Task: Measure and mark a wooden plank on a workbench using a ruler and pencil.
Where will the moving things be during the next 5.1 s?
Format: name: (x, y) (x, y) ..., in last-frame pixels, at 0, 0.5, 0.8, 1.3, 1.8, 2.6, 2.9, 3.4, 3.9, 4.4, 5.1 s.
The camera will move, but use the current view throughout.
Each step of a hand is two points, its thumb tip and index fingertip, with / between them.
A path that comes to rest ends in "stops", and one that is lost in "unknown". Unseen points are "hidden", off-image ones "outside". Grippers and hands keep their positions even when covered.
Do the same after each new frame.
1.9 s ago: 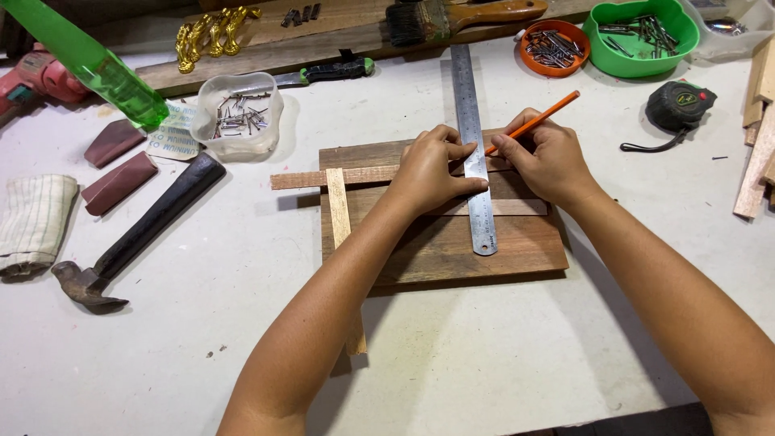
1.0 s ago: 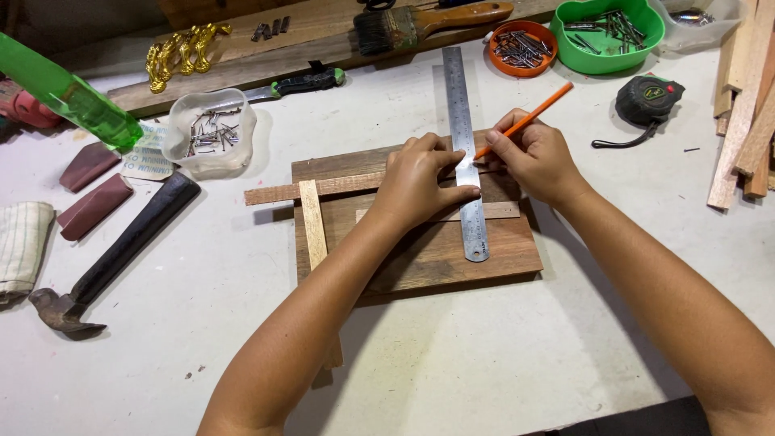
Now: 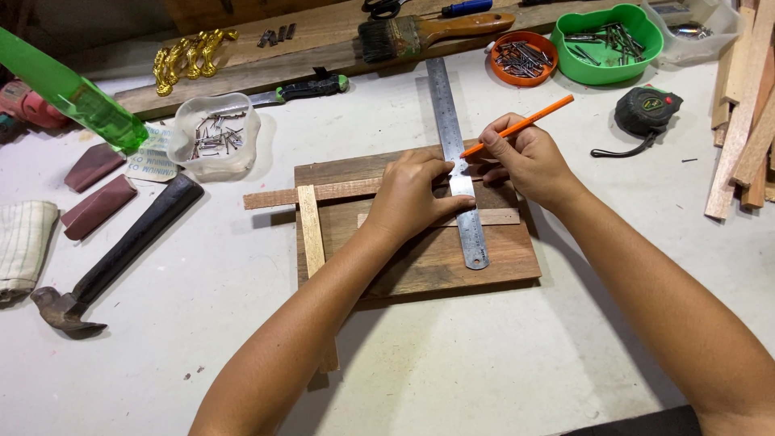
steel ruler: (457, 163) (463, 161) (460, 163) (460, 161) (464, 163) (459, 164) (459, 180) (443, 212) (449, 195) outside outside
orange pencil: (517, 127) (527, 125) (523, 130) (527, 128) (519, 132) (520, 128) (533, 127) (467, 193) (464, 166) (403, 143) (197, 209)
left hand: (471, 207)/(451, 169) (471, 210)/(446, 174) (472, 205)/(466, 152) (474, 213)/(465, 156) (478, 212)/(468, 153) (479, 212)/(470, 152) (475, 194)/(469, 149) (450, 175)/(476, 149) (456, 176)/(465, 148) (397, 145)/(404, 103) (180, 217)/(189, 214)
right hand: (487, 133)/(483, 140) (498, 134)/(498, 143) (495, 139)/(495, 146) (497, 137)/(497, 146) (486, 148)/(489, 158) (484, 141)/(490, 151) (502, 130)/(494, 137) (458, 203)/(476, 162) (467, 194)/(466, 164) (412, 153)/(410, 143) (205, 202)/(195, 199)

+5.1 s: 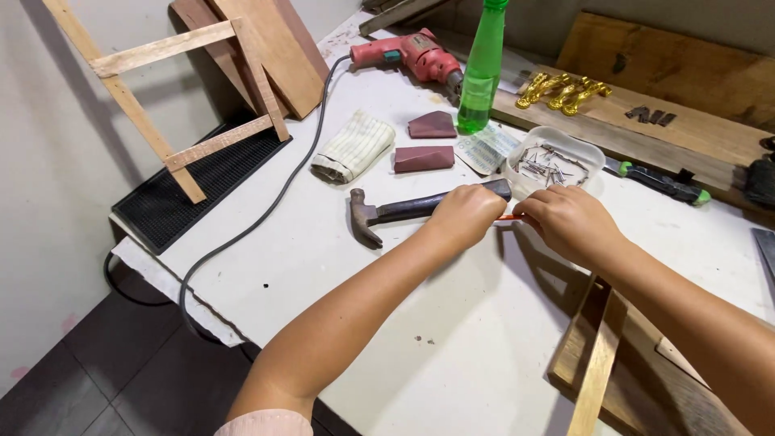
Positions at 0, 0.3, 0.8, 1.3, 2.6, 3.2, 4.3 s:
steel ruler: (767, 252) (767, 252) (767, 252) outside (757, 282) (737, 282) (737, 282)
orange pencil: (509, 218) (512, 223) (494, 230) stops
short pale wooden strip: (678, 361) (678, 361) (678, 361) (678, 361) (678, 361) (715, 402) (728, 414)
L-shaped frame of wooden strips: (605, 327) (605, 327) (605, 327) (605, 327) (605, 327) (605, 327) (576, 274)
left hand: (485, 212)/(492, 214) (486, 217)/(493, 219) (654, 275)/(654, 265) outside (728, 295)/(755, 286) (721, 415)/(729, 403) (662, 309)/(677, 310)
right hand: (528, 222)/(520, 213) (527, 223)/(525, 218) (703, 292)/(699, 277) outside outside outside outside

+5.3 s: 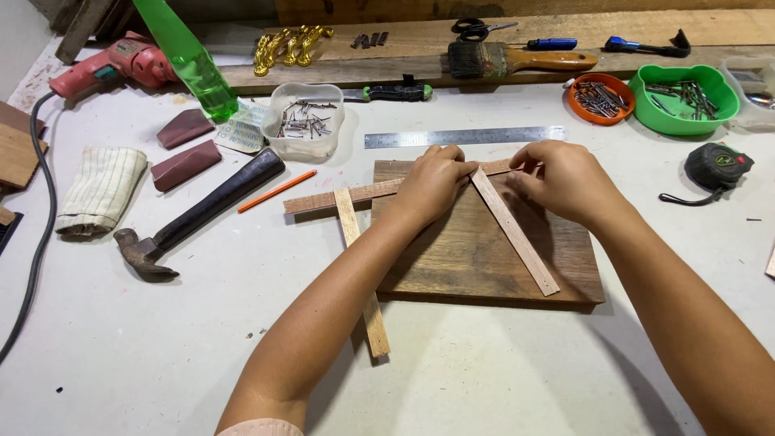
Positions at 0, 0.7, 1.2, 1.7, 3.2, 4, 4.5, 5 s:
short pale wooden strip: (515, 231) (503, 236) (508, 245) (515, 245) (508, 244) (502, 245) (501, 246) (488, 247)
L-shaped frame of wooden strips: (385, 188) (394, 186) (404, 179) (410, 178) (416, 173) (414, 173) (414, 173) (406, 174)
left hand: (471, 179)/(478, 166) (479, 173)/(482, 159) (487, 180)/(494, 171) (494, 179)/(496, 170) (498, 177)/(497, 168) (498, 177)/(498, 168) (501, 176)/(499, 166) (532, 136)/(528, 130)
right hand: (509, 179)/(517, 167) (504, 184)/(502, 159) (508, 184)/(510, 170) (506, 197)/(515, 188) (509, 188)/(521, 186) (510, 186)/(519, 172) (508, 182)/(513, 168) (581, 137)/(582, 124)

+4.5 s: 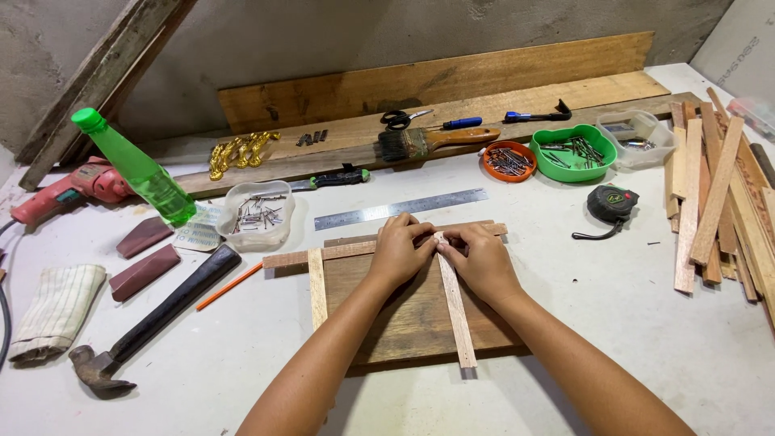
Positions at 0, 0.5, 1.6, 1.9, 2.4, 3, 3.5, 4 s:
small metal nail: hidden hidden hidden hidden (461, 209) (442, 234) stops
left hand: (435, 239)/(432, 230) (453, 202)/(450, 197) (504, 161)/(509, 157) (508, 166)/(512, 160) (450, 222)/(452, 212) (440, 252)/(436, 234) stops
right hand: (438, 245)/(442, 232) (491, 199)/(491, 187) (531, 158)/(522, 155) (527, 158)/(523, 152) (463, 216)/(466, 205) (447, 235)/(452, 228) (441, 242)/(446, 231) (450, 244)/(451, 237)

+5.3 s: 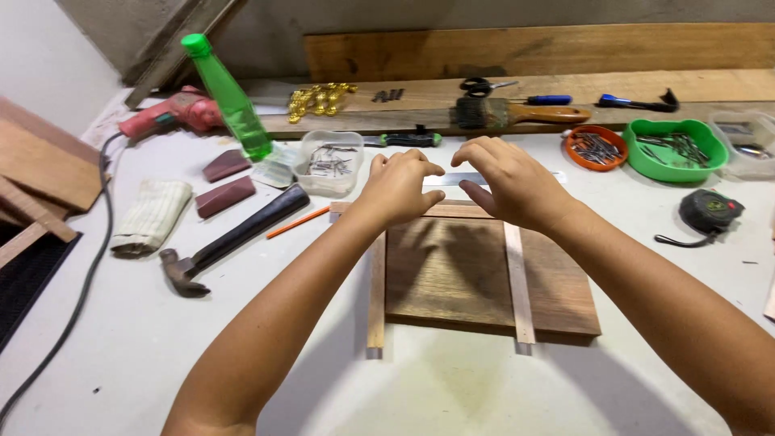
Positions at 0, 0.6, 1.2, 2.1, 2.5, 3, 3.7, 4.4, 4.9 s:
claw hammer with black handle: (234, 240) (234, 240) (297, 246) (438, 168) (555, 196) (595, 211) (591, 231) stops
left hand: (440, 199)/(440, 177) (199, 236)/(191, 212) (215, 258)/(205, 251) (384, 192)/(382, 179) (537, 184)/(531, 175) (515, 214)/(507, 203) (513, 215)/(510, 212) (514, 216)/(509, 212) (492, 219)/(493, 204)
right hand: (464, 187)/(460, 163) (216, 223)/(195, 210) (222, 245)/(216, 234) (403, 189)/(397, 162) (553, 209)/(544, 182) (570, 193)/(581, 203) (560, 216)/(570, 218) (567, 209)/(575, 212) (573, 203)/(575, 214)

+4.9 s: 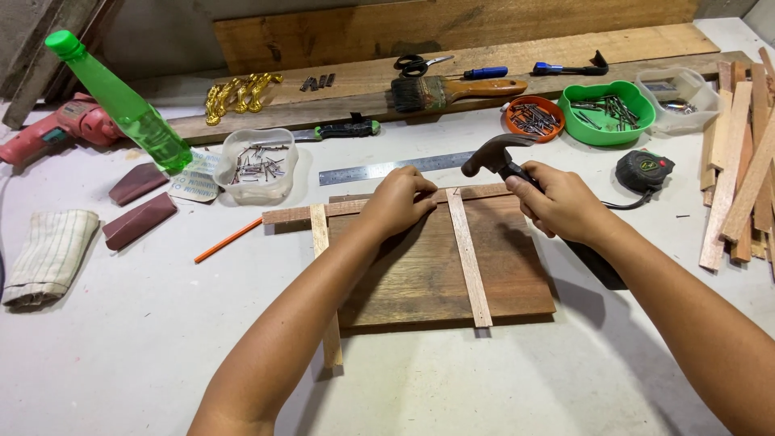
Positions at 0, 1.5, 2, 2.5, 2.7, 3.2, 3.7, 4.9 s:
claw hammer with black handle: (541, 200) (538, 197) (530, 211) (538, 191) (530, 188) (533, 196) (530, 205) (532, 208)
short pale wooden strip: (469, 257) (473, 245) (474, 245) (474, 246) (475, 247) (482, 245) stops
L-shaped frame of wooden strips: (355, 207) (369, 193) stops
left hand: (436, 206)/(435, 189) (462, 182)/(461, 178) (454, 183)/(456, 167) (450, 185)/(450, 170) (453, 185)/(447, 167) (453, 186)/(459, 177) (460, 181)/(457, 173) (460, 182)/(457, 178)
right hand: (510, 181)/(515, 191) (509, 172)/(514, 185) (494, 192)/(503, 184) (505, 164)/(516, 182) (496, 166)/(507, 169) (495, 172)/(508, 187) (494, 177)/(504, 195) (497, 183)/(505, 189)

